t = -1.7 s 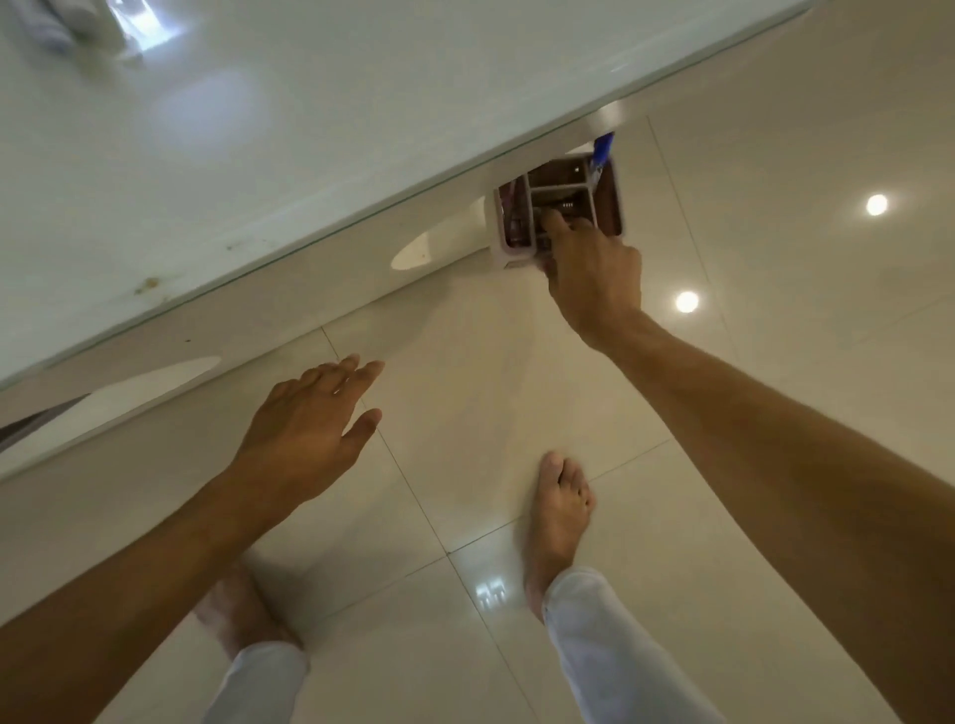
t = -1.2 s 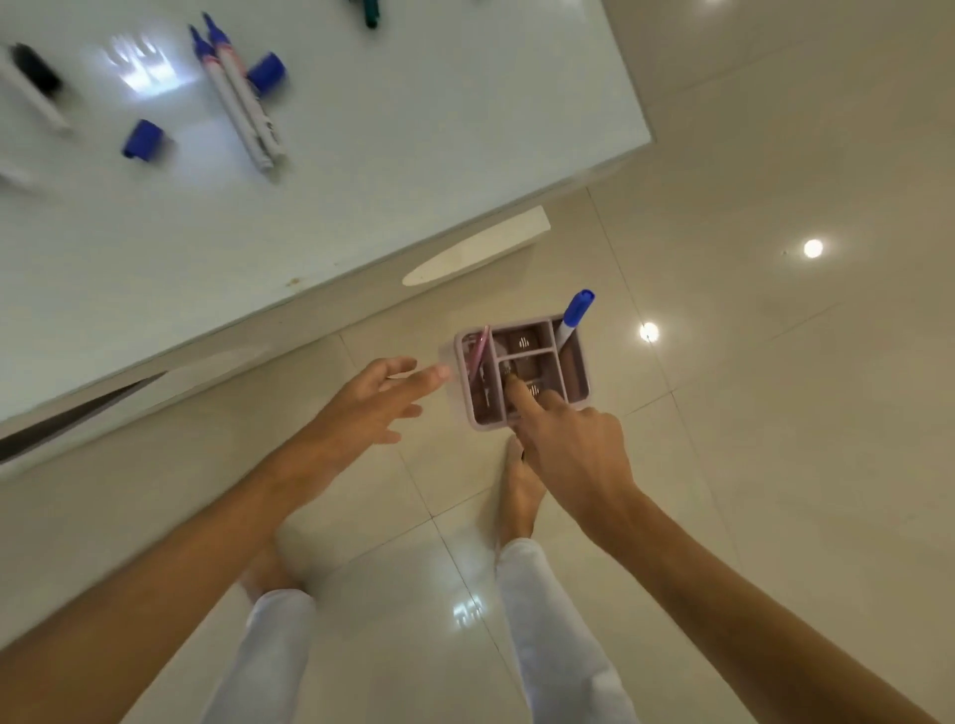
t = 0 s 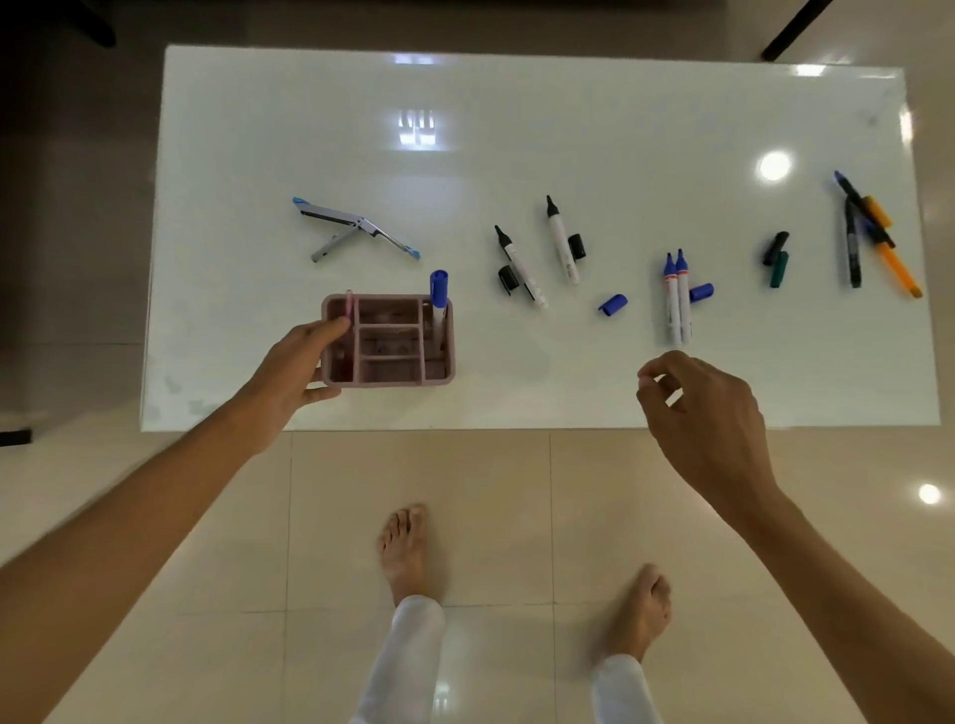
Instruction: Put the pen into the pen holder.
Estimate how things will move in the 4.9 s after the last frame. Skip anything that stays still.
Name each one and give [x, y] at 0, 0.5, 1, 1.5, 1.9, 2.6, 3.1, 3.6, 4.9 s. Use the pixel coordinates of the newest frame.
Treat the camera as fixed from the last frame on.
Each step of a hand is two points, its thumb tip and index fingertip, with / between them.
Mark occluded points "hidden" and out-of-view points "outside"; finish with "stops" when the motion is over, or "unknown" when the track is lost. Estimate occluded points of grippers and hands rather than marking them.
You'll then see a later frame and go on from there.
blue and silver stapler: [355, 227] [355, 227] [361, 223] [416, 197] [478, 234] [500, 362] [428, 367] [400, 351] [396, 352]
left hand: [342, 322]/[345, 330] [322, 311]/[342, 329] [267, 310]/[284, 321] [243, 254]/[260, 264] [406, 203]/[436, 237] [485, 322]/[500, 348] [358, 318]/[389, 347] [158, 368]/[194, 381] [526, 353]/[515, 342]
right hand: [650, 383]/[645, 382] [484, 251]/[489, 253] [423, 235]/[423, 226] [488, 159]/[484, 166] [587, 169]/[568, 174] [484, 458]/[547, 345] [399, 423]/[457, 356] [398, 344]/[420, 356] [642, 415]/[631, 423]

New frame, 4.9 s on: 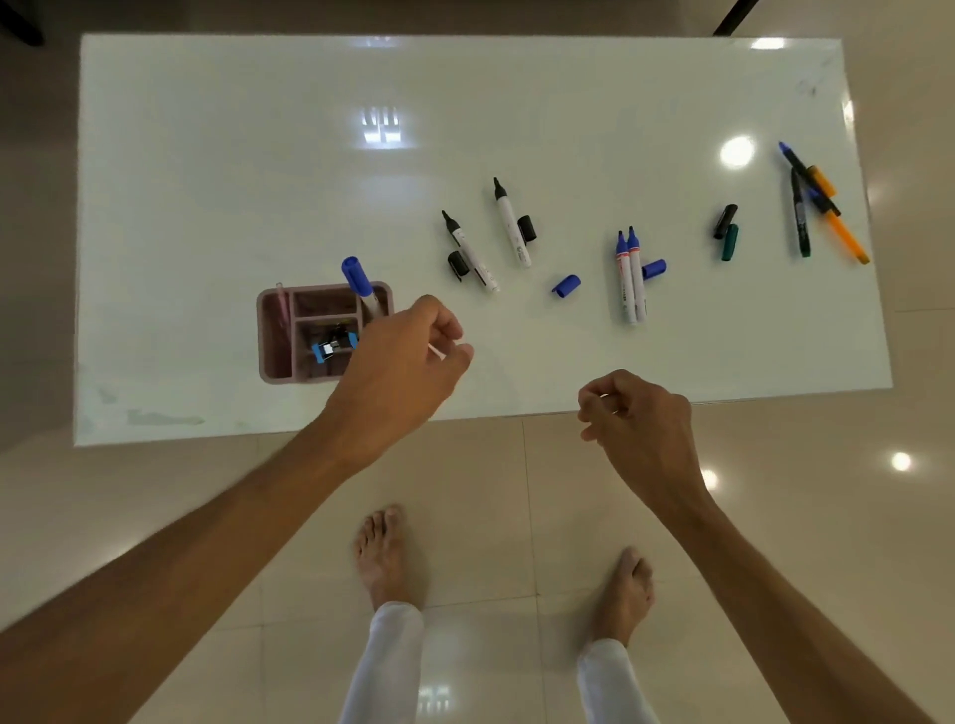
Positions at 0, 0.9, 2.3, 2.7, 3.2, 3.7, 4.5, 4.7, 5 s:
white marker with black tip: [470, 252] [467, 252] [397, 384] [322, 429] [267, 272] [288, 302] [306, 303] stops
black marker cap: [458, 264] [444, 226] [356, 369] [272, 418] [220, 255] [234, 287] [270, 283] stops
white marker with black tip: [512, 222] [512, 222] [512, 222] [512, 222] [512, 222] [512, 222] [500, 217] [499, 225] [515, 248]
black marker cap: [527, 228] [527, 228] [527, 228] [527, 228] [527, 228] [527, 228] [512, 253] [507, 260] [501, 271]
left hand: [468, 338]/[457, 328] [462, 232]/[442, 211] [325, 356]/[339, 370] [283, 419]/[268, 412] [240, 256]/[203, 237] [248, 284]/[237, 277] [278, 272]/[244, 246] [277, 263]/[239, 231] [381, 317]/[359, 297]
right hand: [593, 394]/[583, 404] [486, 269]/[495, 267] [404, 394]/[414, 409] [328, 434]/[339, 440] [511, 349]/[516, 334] [507, 326]/[516, 314] [517, 233]/[526, 219] [528, 248]/[524, 236] [496, 261]/[493, 256]

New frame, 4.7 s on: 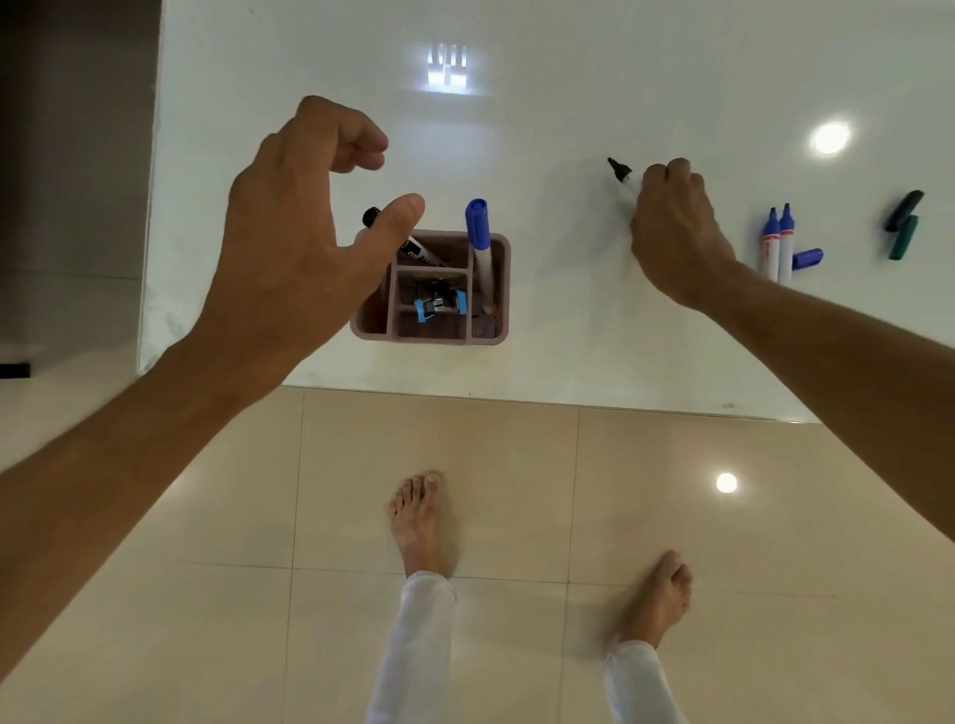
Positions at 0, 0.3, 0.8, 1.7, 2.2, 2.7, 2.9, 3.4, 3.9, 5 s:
white marker with black tip: [628, 182] [669, 211] [695, 372] [670, 491] [577, 436] [362, 196] [424, 229] [444, 234] [460, 239] [460, 239]
black marker cap: [647, 226] [643, 238] [659, 386] [600, 403] [534, 383] [315, 137] [404, 189] [471, 214] stops
white marker with blue tip: [770, 245] [770, 245] [770, 245] [770, 245] [770, 245] [770, 245] [770, 245] [770, 245] [770, 245] [678, 421]
blue marker cap: [695, 266] [695, 266] [695, 266] [695, 266] [695, 266] [695, 266] [695, 266] [695, 266] [695, 266] [648, 348]
left hand: [410, 191]/[364, 145] [545, 277]/[517, 247] [689, 405]/[664, 352] [593, 404]/[592, 375] [519, 370]/[527, 344] [320, 129]/[316, 105] [417, 189]/[410, 166] [557, 194]/[547, 152] [710, 297]/[709, 244] [649, 335]/[646, 334]
right hand: [662, 214]/[657, 199] [644, 224]/[641, 217] [676, 368]/[649, 366] [665, 495]/[648, 471] [557, 431]/[559, 494] [678, 477]/[673, 458] [690, 472]/[681, 455] [768, 441]/[753, 429] [764, 292]/[784, 285] [704, 465]/[701, 459]

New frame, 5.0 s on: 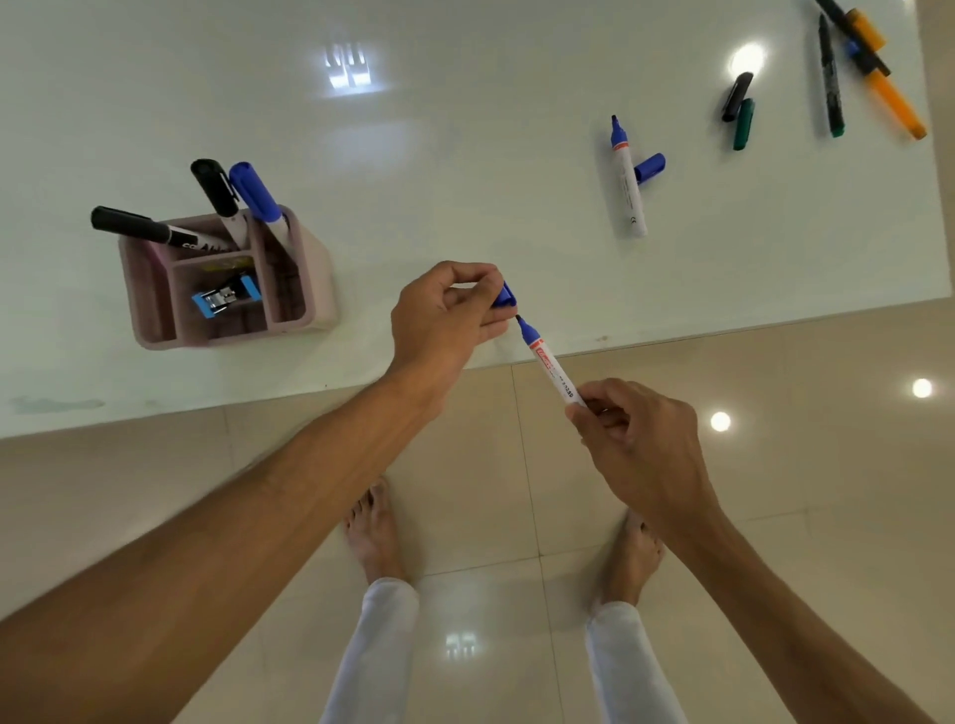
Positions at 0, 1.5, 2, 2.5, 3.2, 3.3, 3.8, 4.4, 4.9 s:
white marker with blue tip: [551, 364] hidden hidden hidden [270, 243] stops
blue marker cap: [501, 294] hidden hidden hidden [251, 217] stops
white marker with blue tip: [628, 176] [628, 176] [628, 176] [628, 176] [646, 205] [633, 209] [595, 292] [546, 402] [451, 419]
blue marker cap: [649, 167] [649, 167] [649, 167] [649, 167] [608, 237] [602, 246] [542, 310] [452, 368] [391, 414]
right hand: [576, 403]/[574, 399] [429, 329]/[423, 322] [535, 327]/[518, 321] [613, 195]/[681, 138] [626, 211]/[609, 221] [605, 231]/[585, 232] [574, 295]/[545, 296] [519, 411]/[559, 456] [388, 435]/[466, 484]

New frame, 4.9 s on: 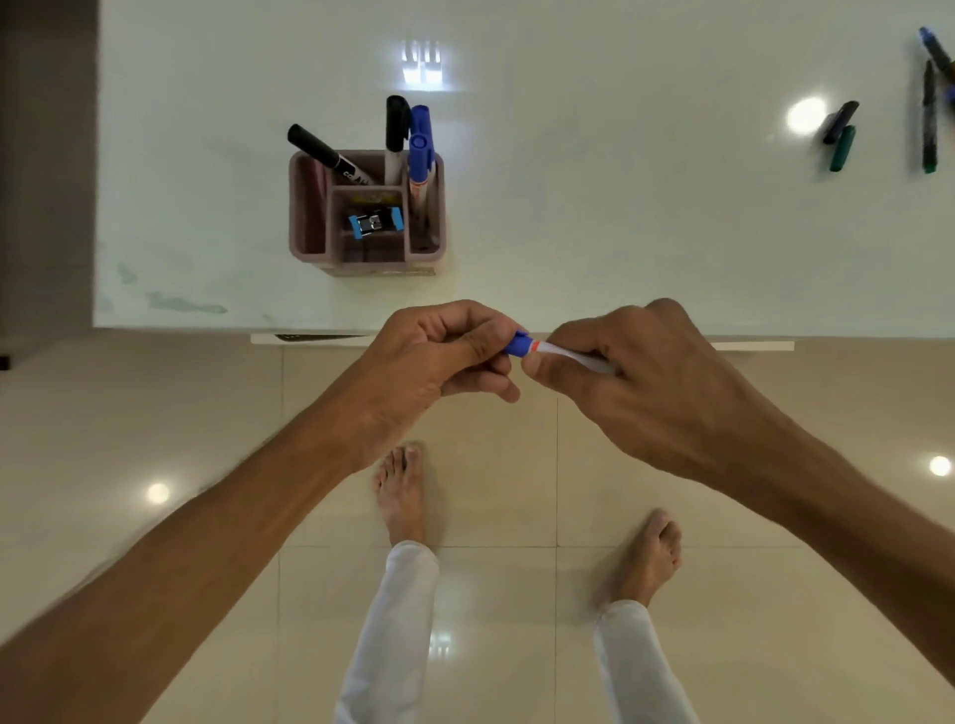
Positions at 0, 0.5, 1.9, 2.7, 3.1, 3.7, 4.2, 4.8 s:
white marker with blue tip: [569, 355] [375, 190] [417, 205] stops
blue marker cap: [516, 343] [317, 146] [409, 175] stops
green pen cap: [842, 148] [842, 148] [842, 148] [784, 237] [734, 184] [742, 191] [748, 189] [735, 206]
black pen with green end: [930, 116] [930, 116] [930, 116] [930, 116] [930, 116] [918, 126] [874, 142] [812, 286]
left hand: [501, 321]/[524, 333] [338, 126]/[332, 145] [612, 278]/[588, 272] [817, 240]/[802, 242] [757, 166]/[759, 183] [767, 173]/[766, 193] [780, 173]/[777, 183] [768, 187]/[744, 190]
right hand: [532, 349]/[596, 399] [651, 248]/[623, 270] [845, 146]/[874, 140] [810, 253]/[806, 252] [927, 209]/[926, 209] outside [896, 150]/[903, 154] [848, 275]/[841, 260]

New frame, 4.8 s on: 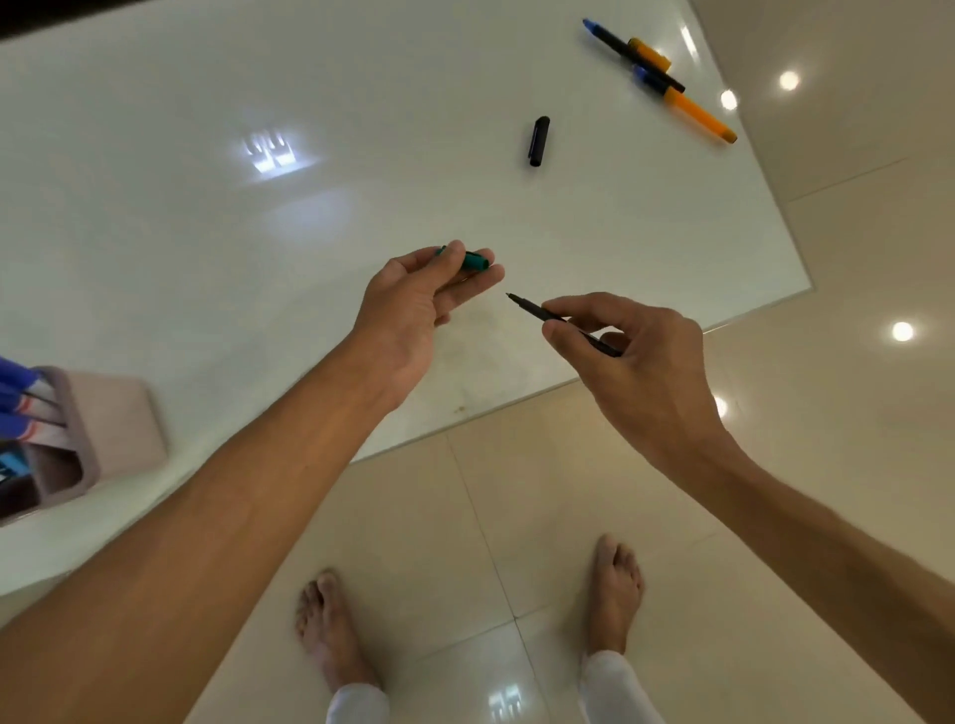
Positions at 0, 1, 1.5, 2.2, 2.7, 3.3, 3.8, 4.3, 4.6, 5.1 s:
green pen cap: [467, 260] [292, 384] outside outside outside hidden hidden hidden hidden hidden
black pen with green end: [564, 324] [364, 405] outside outside outside hidden hidden hidden hidden hidden
slim black pen cap: [539, 140] [539, 140] [539, 140] [539, 140] [539, 140] [539, 140] [512, 90] [505, 95] [507, 180] [512, 379]
black pen with blue tip: [633, 55] [633, 55] [633, 55] [633, 55] [633, 55] [633, 55] [633, 58] outside [768, 297] [586, 430]
left hand: [458, 249]/[450, 252] [228, 413]/[213, 416] outside outside [204, 287]/[191, 278] [562, 148]/[514, 141] [503, 88]/[492, 88] [488, 115]/[504, 65] [499, 79]/[498, 84] [521, 349]/[499, 361]
right hand: [560, 324]/[550, 309] [267, 428]/[287, 436] [242, 459]/[229, 462] [267, 477]/[251, 480] [566, 365]/[551, 368] [691, 6]/[680, 19] [603, 17]/[620, 24] outside [745, 248]/[736, 266] [601, 442]/[588, 410]

